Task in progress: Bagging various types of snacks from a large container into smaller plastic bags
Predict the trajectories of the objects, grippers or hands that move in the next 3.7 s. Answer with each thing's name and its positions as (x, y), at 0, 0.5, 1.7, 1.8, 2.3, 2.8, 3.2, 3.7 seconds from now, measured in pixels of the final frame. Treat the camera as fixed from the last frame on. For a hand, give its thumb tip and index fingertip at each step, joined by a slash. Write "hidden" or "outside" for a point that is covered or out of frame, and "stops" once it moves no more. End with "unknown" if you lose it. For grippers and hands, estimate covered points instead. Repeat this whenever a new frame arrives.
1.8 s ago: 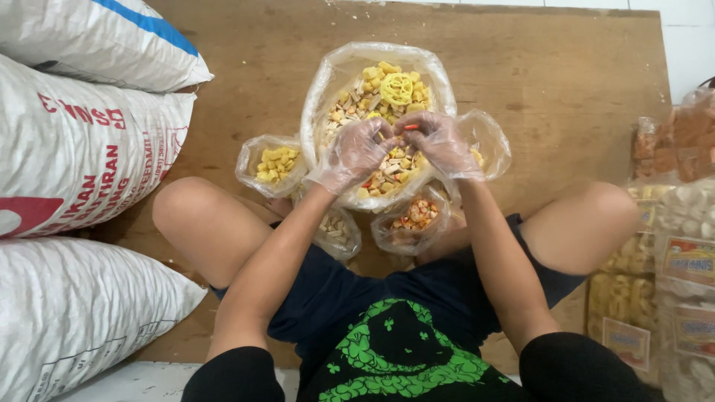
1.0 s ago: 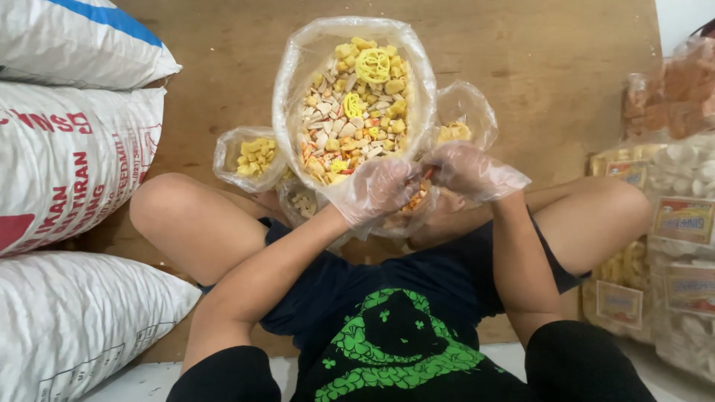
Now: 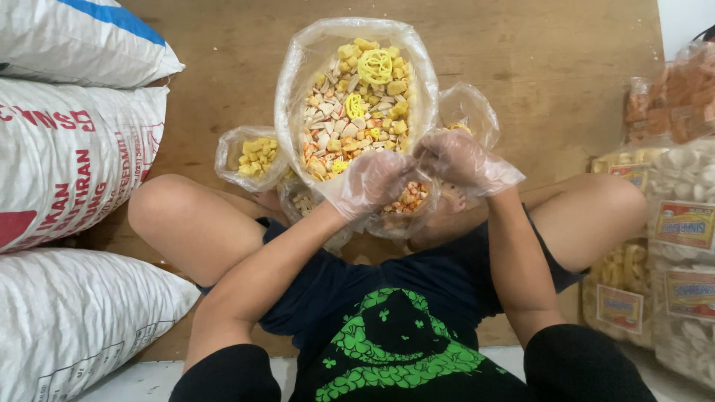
left hand: (406, 189)/(412, 177) (365, 131)/(367, 128) (339, 148)/(338, 153) (340, 147)/(340, 152) (349, 147)/(346, 144) (371, 148)/(370, 148) (353, 142)/(356, 145) (333, 135)/(318, 135)
right hand: (421, 162)/(416, 159) (389, 143)/(385, 127) (399, 134)/(401, 129) (401, 139)/(401, 134) (378, 140)/(384, 136) (373, 140)/(378, 130) (363, 134)/(370, 125) (320, 139)/(325, 126)

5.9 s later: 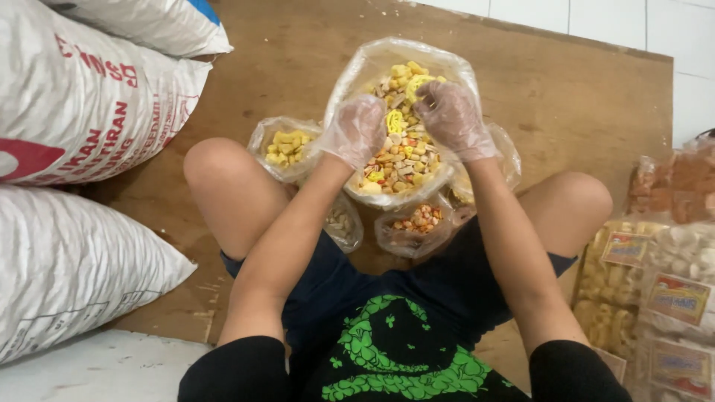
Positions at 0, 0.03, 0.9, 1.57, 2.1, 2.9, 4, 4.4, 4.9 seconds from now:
yellow snack cube: hidden hidden hidden hidden hidden (430, 115) (430, 101) (425, 101) (425, 104)
left hand: (381, 120)/(376, 126) (385, 123)/(379, 128) (387, 149)/(385, 146) (392, 156)/(389, 153) (406, 150)/(404, 149) (413, 113)/(414, 116) (424, 106)/(415, 105) (416, 102)/(414, 96) (415, 106)/(411, 100)
right hand: (413, 106)/(414, 96) (414, 109)/(415, 98) (433, 131)/(441, 126) (426, 143)/(430, 146) (420, 136)/(415, 126) (415, 122)/(419, 110) (423, 103)/(422, 91) (428, 97)/(430, 95) (421, 102)/(428, 99)

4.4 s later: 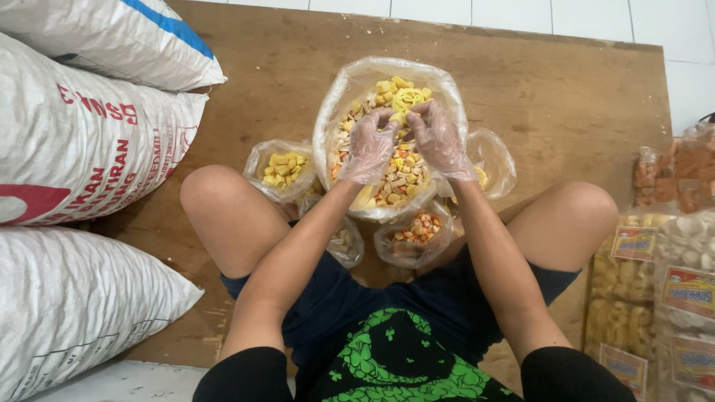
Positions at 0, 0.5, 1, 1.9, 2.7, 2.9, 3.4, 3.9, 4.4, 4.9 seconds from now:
yellow snack cube: (394, 118) (390, 123) (391, 122) (392, 120) (373, 120) (352, 122) (298, 127) (259, 136) (246, 142) hidden
yellow snack cube: (404, 117) (403, 121) (408, 119) (407, 119) (391, 118) (371, 124) (328, 132) (287, 131) (267, 138) hidden
left hand: (396, 118)/(393, 113) (395, 122)/(392, 117) (392, 121)/(388, 113) (392, 124)/(389, 114) (380, 125)/(379, 116) (359, 128)/(357, 118) (301, 128)/(295, 120) (261, 142)/(255, 132) (244, 146)/(241, 139) (259, 140)/(249, 127)
right hand: (406, 114)/(409, 111) (399, 119)/(407, 115) (402, 121)/(409, 114) (402, 123)/(409, 114) (384, 121)/(391, 116) (359, 128)/(371, 119) (319, 140)/(328, 128) (282, 141)/(286, 124) (264, 148)/(265, 131) (280, 141)/(280, 122)

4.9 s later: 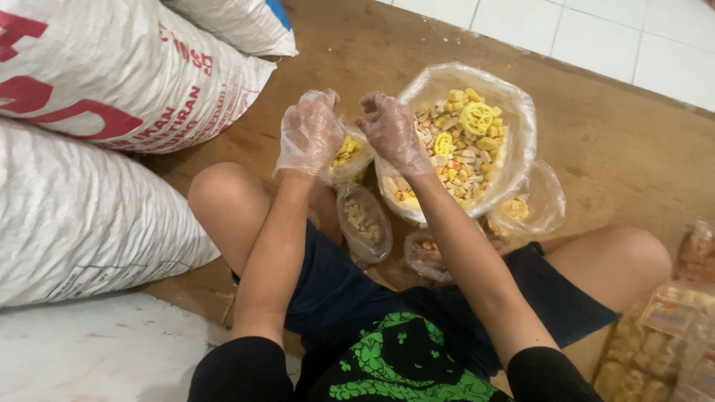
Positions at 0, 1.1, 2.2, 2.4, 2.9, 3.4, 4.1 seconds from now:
left hand: (340, 117)/(335, 103) (444, 156)/(439, 156) (437, 181)/(434, 180) (436, 183)/(432, 180) (435, 176)/(431, 179) (433, 164)/(429, 164) (439, 135)/(440, 130)
right hand: (355, 123)/(361, 105) (460, 157)/(469, 144) (470, 173)/(469, 163) (469, 169)/(471, 133) (479, 167)/(482, 159) (473, 167)/(466, 155) (470, 167)/(465, 161)

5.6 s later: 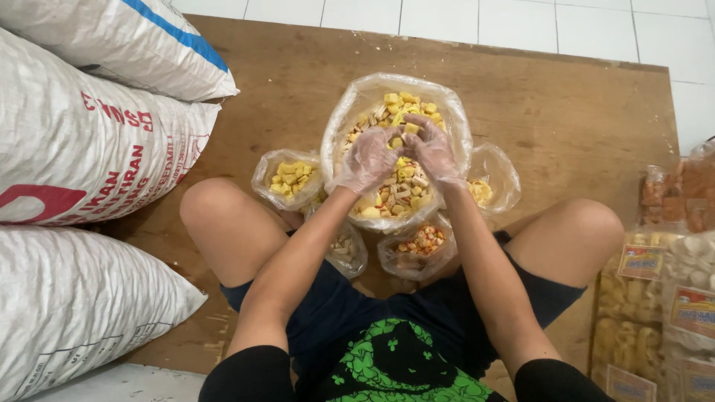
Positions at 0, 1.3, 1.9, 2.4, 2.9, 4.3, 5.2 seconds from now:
yellow snack cube: (395, 143) (362, 138) (296, 143) (258, 148) hidden hidden hidden
yellow snack cube: (411, 130) (376, 135) (317, 139) (273, 142) hidden hidden hidden
left hand: (412, 149)/(409, 139) (371, 145)/(358, 142) (303, 146)/(292, 150) (263, 152)/(254, 154) (260, 150)/(247, 144) (392, 164)/(391, 165) (390, 171)/(391, 171)
right hand: (408, 138)/(408, 117) (370, 141)/(375, 125) (313, 145)/(306, 130) (270, 153)/(265, 135) (273, 153)/(270, 132) (411, 159)/(405, 155) (411, 169)/(409, 169)

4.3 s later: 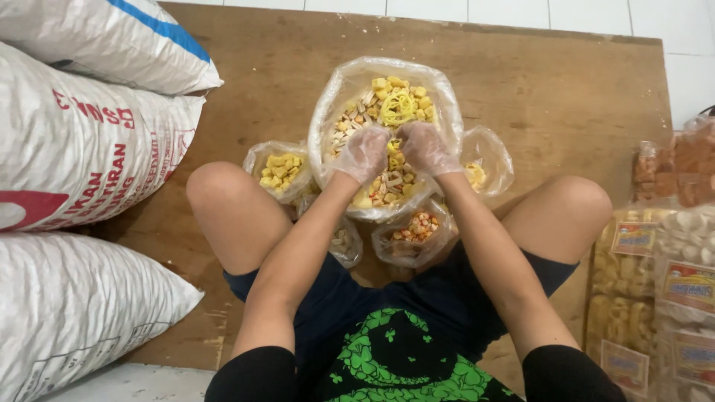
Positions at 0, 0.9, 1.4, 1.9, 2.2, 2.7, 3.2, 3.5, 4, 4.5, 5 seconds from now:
yellow snack cube: hidden hidden (393, 123) (392, 119) (392, 116) (391, 111) (304, 119) (254, 131) (235, 136) hidden hidden
yellow snack cube: hidden hidden (404, 129) hidden hidden hidden (336, 128) (289, 134) (271, 139) hidden hidden
left hand: (383, 151)/(382, 152) (382, 158)/(382, 158) (403, 130)/(403, 126) (402, 124)/(398, 120) (403, 130)/(401, 126) (404, 123)/(396, 124) (310, 130)/(302, 128) (261, 144)/(254, 145) (234, 141)/(233, 144) (230, 142)/(235, 134) (302, 120)/(293, 109)
right hand: (402, 145)/(396, 141) (403, 155)/(401, 155) (396, 138)/(398, 134) (402, 133)/(404, 128) (399, 136)/(404, 129) (392, 125)/(396, 121) (337, 139)/(337, 123) (291, 143)/(288, 126) (262, 147)/(258, 133) (267, 143)/(257, 127) (320, 118)/(312, 103)

